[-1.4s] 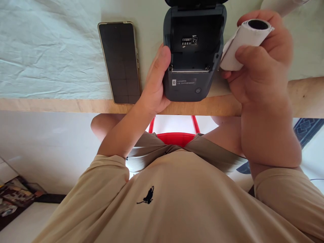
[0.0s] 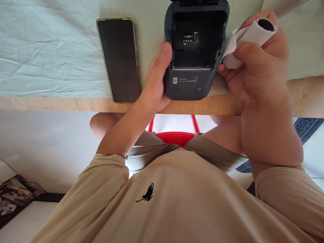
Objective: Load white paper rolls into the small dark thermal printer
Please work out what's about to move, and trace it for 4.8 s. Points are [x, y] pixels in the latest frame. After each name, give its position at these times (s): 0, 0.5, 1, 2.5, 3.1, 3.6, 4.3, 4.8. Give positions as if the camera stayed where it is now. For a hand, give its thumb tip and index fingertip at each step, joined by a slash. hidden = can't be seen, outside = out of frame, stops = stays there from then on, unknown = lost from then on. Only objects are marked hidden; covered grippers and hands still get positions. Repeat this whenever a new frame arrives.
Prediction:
small dark thermal printer: [195, 52] [194, 53] [193, 53] [195, 59] [197, 57] [196, 53] [196, 52] [203, 57]
thin white paper roll with wide black core: [251, 41] [258, 28] [245, 28] [219, 33] [203, 48] [196, 51] [197, 53] [204, 62]
left hand: [175, 31]/[190, 41] [175, 34]/[188, 40] [173, 30]/[187, 41] [180, 49]/[190, 34] [183, 55]/[190, 38] [184, 63]/[183, 38] [188, 73]/[177, 34] [174, 63]/[176, 29]
right hand: [234, 51]/[242, 35] [254, 38]/[264, 11] [253, 25]/[262, 9] [221, 64]/[238, 31] [219, 65]/[214, 47] [208, 79]/[198, 66] [203, 80]/[222, 19] unknown

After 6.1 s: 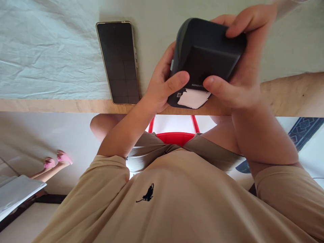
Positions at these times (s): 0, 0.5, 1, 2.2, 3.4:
small dark thermal printer: [204, 62] [202, 60] [201, 57] [194, 58] [196, 56]
thin white paper roll with wide black core: hidden hidden hidden [196, 54] [272, 27]
left hand: [185, 73]/[192, 41] [184, 55]/[193, 45] [165, 37]/[189, 44] [164, 41]/[192, 33] [161, 42]/[188, 39]
right hand: [210, 83]/[220, 39] [207, 81]/[216, 30] [228, 68]/[223, 7] [227, 39]/[223, 49] [296, 19]/outside

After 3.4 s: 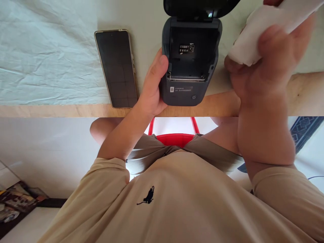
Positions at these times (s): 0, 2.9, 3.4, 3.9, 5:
small dark thermal printer: [190, 62] [188, 62] [188, 68] [188, 51] [191, 57]
thin white paper roll with wide black core: [258, 35] [226, 41] stops
thick white paper roll with narrow core: hidden hidden [214, 17] hidden [205, 37]
left hand: [156, 49]/[182, 46] [159, 49]/[187, 51] [167, 52]/[191, 53] [166, 34]/[188, 35] [171, 39]/[183, 38]

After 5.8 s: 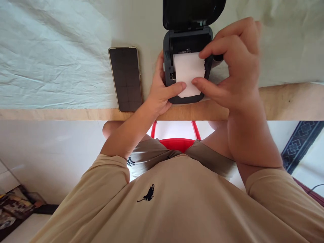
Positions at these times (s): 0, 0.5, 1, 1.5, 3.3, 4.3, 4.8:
small dark thermal printer: [187, 65] [194, 72] [193, 67] [197, 74] [193, 70] [193, 70] [182, 68]
thick white paper roll with narrow core: [189, 67] [195, 75] [192, 79] hidden hidden [297, 23] [254, 23]
left hand: [186, 80]/[175, 51] [184, 82]/[184, 46] [189, 84]/[182, 51] [186, 75]/[188, 54] [174, 61]/[185, 57] [176, 60]/[184, 52] [159, 63]/[179, 60]

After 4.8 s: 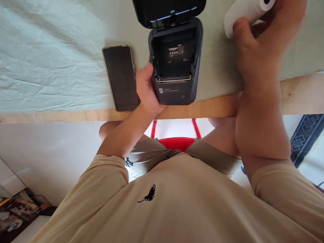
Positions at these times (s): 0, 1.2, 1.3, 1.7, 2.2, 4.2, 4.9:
small dark thermal printer: [175, 64] [172, 64] [173, 63] [174, 63] [176, 63] [185, 69] [189, 70]
thin white paper roll with wide black core: hidden [204, 42] [205, 42] [224, 42] [225, 41] [200, 61] [192, 61]
thick white paper roll with narrow core: [247, 14] [253, 10] stops
left hand: [151, 59]/[171, 55] [143, 61]/[162, 41] [145, 61]/[164, 40] [147, 59]/[165, 42] [150, 61]/[165, 56] [172, 56]/[178, 48] [177, 60]/[181, 46]
right hand: [241, 26]/outside [192, 43]/[198, 30] [193, 47]/[201, 24] [214, 60]/[220, 39] [224, 48]/[227, 17] [201, 74]/[208, 59] [207, 66]/[203, 58]

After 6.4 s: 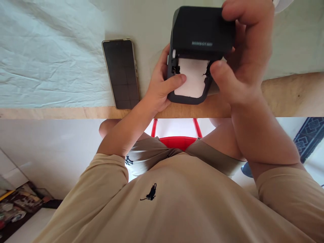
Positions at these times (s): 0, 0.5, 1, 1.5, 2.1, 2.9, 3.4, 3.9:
small dark thermal printer: [197, 55] [197, 61] [198, 62] [194, 62] [196, 63] [192, 66] [193, 63] [188, 60]
thin white paper roll with wide black core: [192, 69] hidden hidden hidden [198, 59] [198, 62] [220, 48] [251, 27]
left hand: [188, 70]/[183, 45] [182, 66]/[189, 39] [165, 49]/[189, 32] [162, 48]/[185, 45] [176, 51]/[187, 43] [180, 56]/[187, 44] [175, 51]/[184, 43] [165, 51]/[178, 46]
right hand: [217, 66]/[218, 20] [208, 69]/[209, 19] [219, 59]/[210, 17] [211, 73]/[211, 8] [275, 15]/outside [202, 69]/[199, 43] unknown

